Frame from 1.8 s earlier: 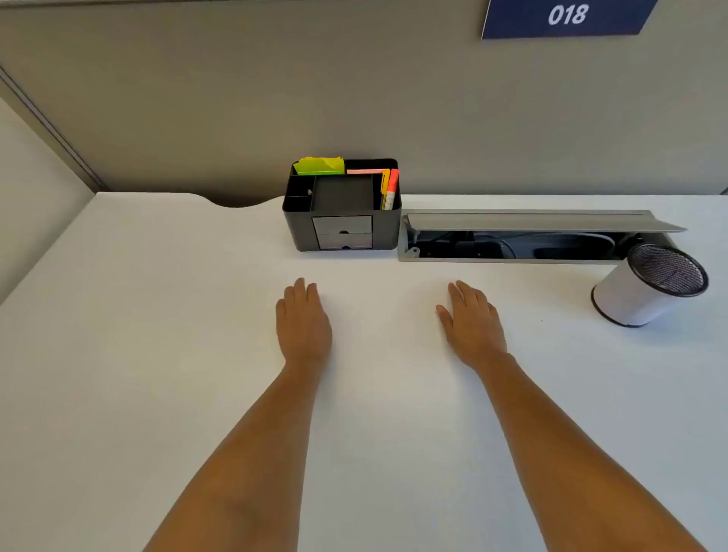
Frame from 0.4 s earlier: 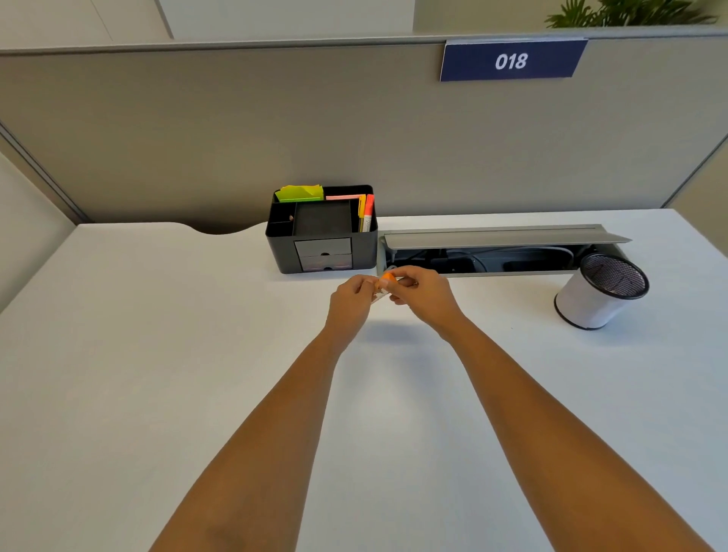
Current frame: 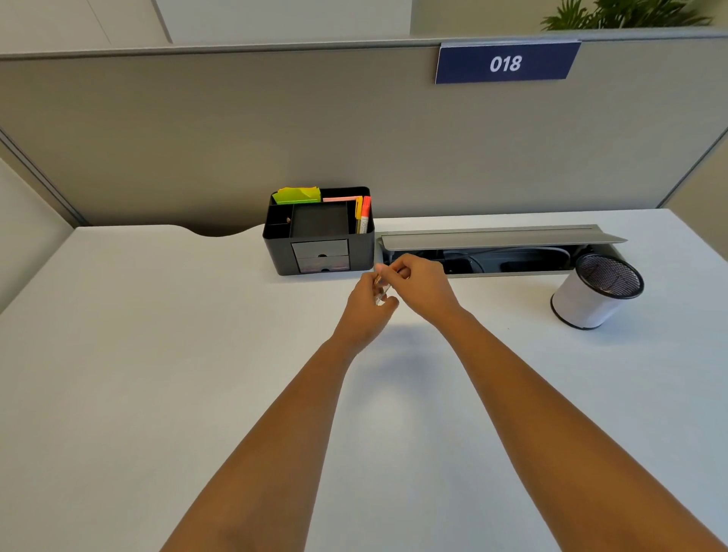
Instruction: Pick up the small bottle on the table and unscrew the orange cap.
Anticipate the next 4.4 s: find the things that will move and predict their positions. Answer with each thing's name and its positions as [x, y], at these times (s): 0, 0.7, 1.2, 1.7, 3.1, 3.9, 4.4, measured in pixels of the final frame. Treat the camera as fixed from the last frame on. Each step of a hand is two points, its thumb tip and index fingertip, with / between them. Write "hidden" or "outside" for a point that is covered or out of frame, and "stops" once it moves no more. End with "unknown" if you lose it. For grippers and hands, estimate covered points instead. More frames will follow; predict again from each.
small clear bottle: [381, 293] [404, 288] [405, 285] [406, 282] hidden hidden hidden
left hand: [397, 294]/[386, 274] [419, 281]/[413, 280] [423, 289]/[422, 297] [427, 290]/[417, 299] [428, 269]/[418, 282] [442, 278]/[442, 278] [437, 283]/[441, 283]
right hand: [380, 262]/[388, 269] [396, 246]/[411, 263] [403, 243]/[421, 273] [397, 243]/[418, 271] [408, 249]/[406, 252] [408, 236]/[419, 263] [400, 241]/[406, 268]

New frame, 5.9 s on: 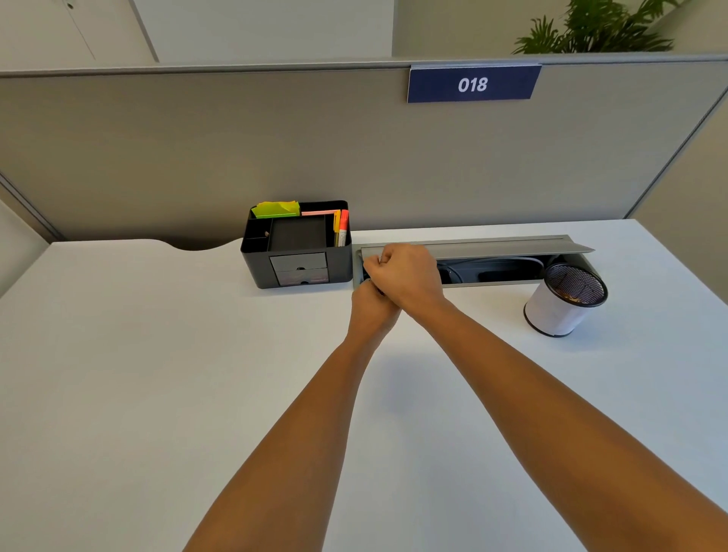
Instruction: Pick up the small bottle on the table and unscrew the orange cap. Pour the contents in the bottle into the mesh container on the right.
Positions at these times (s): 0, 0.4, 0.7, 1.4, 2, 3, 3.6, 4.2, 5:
small clear bottle: hidden hidden hidden hidden [373, 264] [384, 258] [447, 232] [568, 248] [589, 272]
orange bottle cap: hidden hidden [382, 257] [380, 259] [396, 244] hidden [405, 281] [440, 287] [455, 295]
left hand: [391, 285]/[405, 284] [388, 283]/[380, 284] [386, 277]/[389, 289] [394, 292]/[389, 292] [398, 262]/[393, 275] [396, 259]/[400, 254] [411, 274]/[407, 270] [444, 283]/[446, 278] [461, 291]/[460, 286]
right hand: [373, 249]/[380, 266] [367, 246]/[392, 271] [370, 246]/[392, 275] [355, 261]/[377, 270] [397, 232]/[383, 234] [386, 259]/[388, 245] [458, 224]/[437, 224] [584, 248]/[577, 246] [587, 271]/[608, 254]

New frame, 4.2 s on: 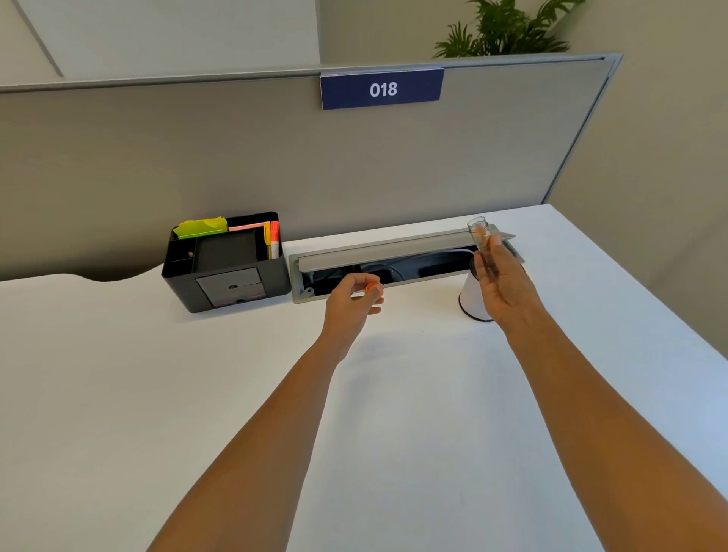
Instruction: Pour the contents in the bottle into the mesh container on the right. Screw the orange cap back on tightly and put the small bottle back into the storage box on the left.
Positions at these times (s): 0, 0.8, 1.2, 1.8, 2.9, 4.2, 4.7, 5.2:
small clear bottle: [482, 238] [506, 258] [503, 259] [489, 240] [385, 268] [341, 280] [328, 293] [317, 293]
orange bottle cap: [373, 289] [390, 295] [386, 296] [383, 286] hidden [351, 240] [330, 260] [322, 266]
left hand: [376, 284]/[377, 279] [394, 290]/[394, 285] [390, 292]/[389, 286] [385, 286]/[392, 276] [389, 254]/[398, 273] [351, 276]/[344, 273] [339, 282]/[335, 278] [329, 280]/[326, 275]
right hand: [495, 237]/[490, 236] [504, 257]/[519, 239] [500, 259]/[517, 242] [494, 236]/[498, 241] [369, 286]/[370, 272] [347, 244]/[351, 230] [328, 262]/[327, 247] [320, 263]/[313, 252]

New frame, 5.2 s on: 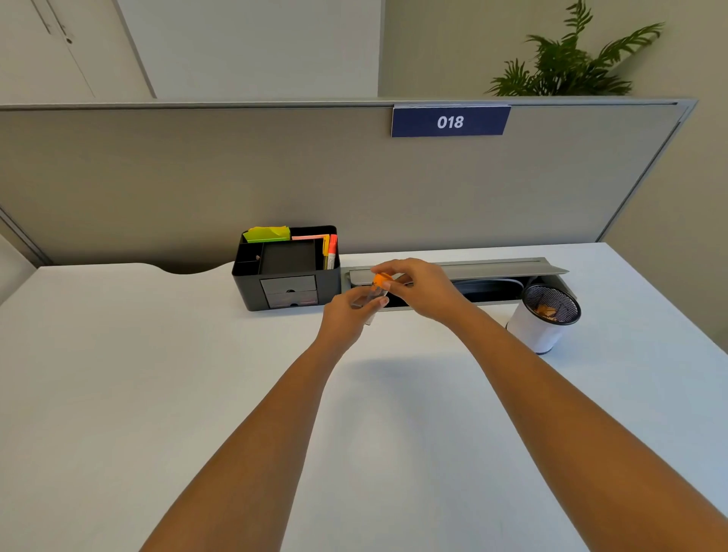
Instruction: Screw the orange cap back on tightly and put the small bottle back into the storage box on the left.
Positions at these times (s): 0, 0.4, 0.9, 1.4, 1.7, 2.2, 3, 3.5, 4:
small clear bottle: [373, 305] [368, 304] [366, 299] [368, 298] [366, 296] [369, 290] [345, 291] [313, 281] [246, 251]
orange bottle cap: [381, 280] [381, 284] [378, 289] [381, 287] [381, 286] [376, 263] [352, 266] [322, 266] [247, 235]
left hand: [386, 294]/[382, 289] [374, 294]/[376, 291] [369, 293]/[373, 292] [371, 287]/[372, 293] [375, 290]/[372, 287] [366, 266]/[374, 279] [347, 270]/[353, 278] [325, 277]/[320, 263] [256, 247]/[245, 226]
right hand: [381, 278]/[373, 266] [382, 288]/[373, 275] [378, 295]/[374, 279] [381, 291]/[377, 278] [377, 287]/[375, 282] [347, 314]/[371, 253] [348, 279]/[349, 256] [316, 266]/[317, 252] [352, 300]/[351, 293]

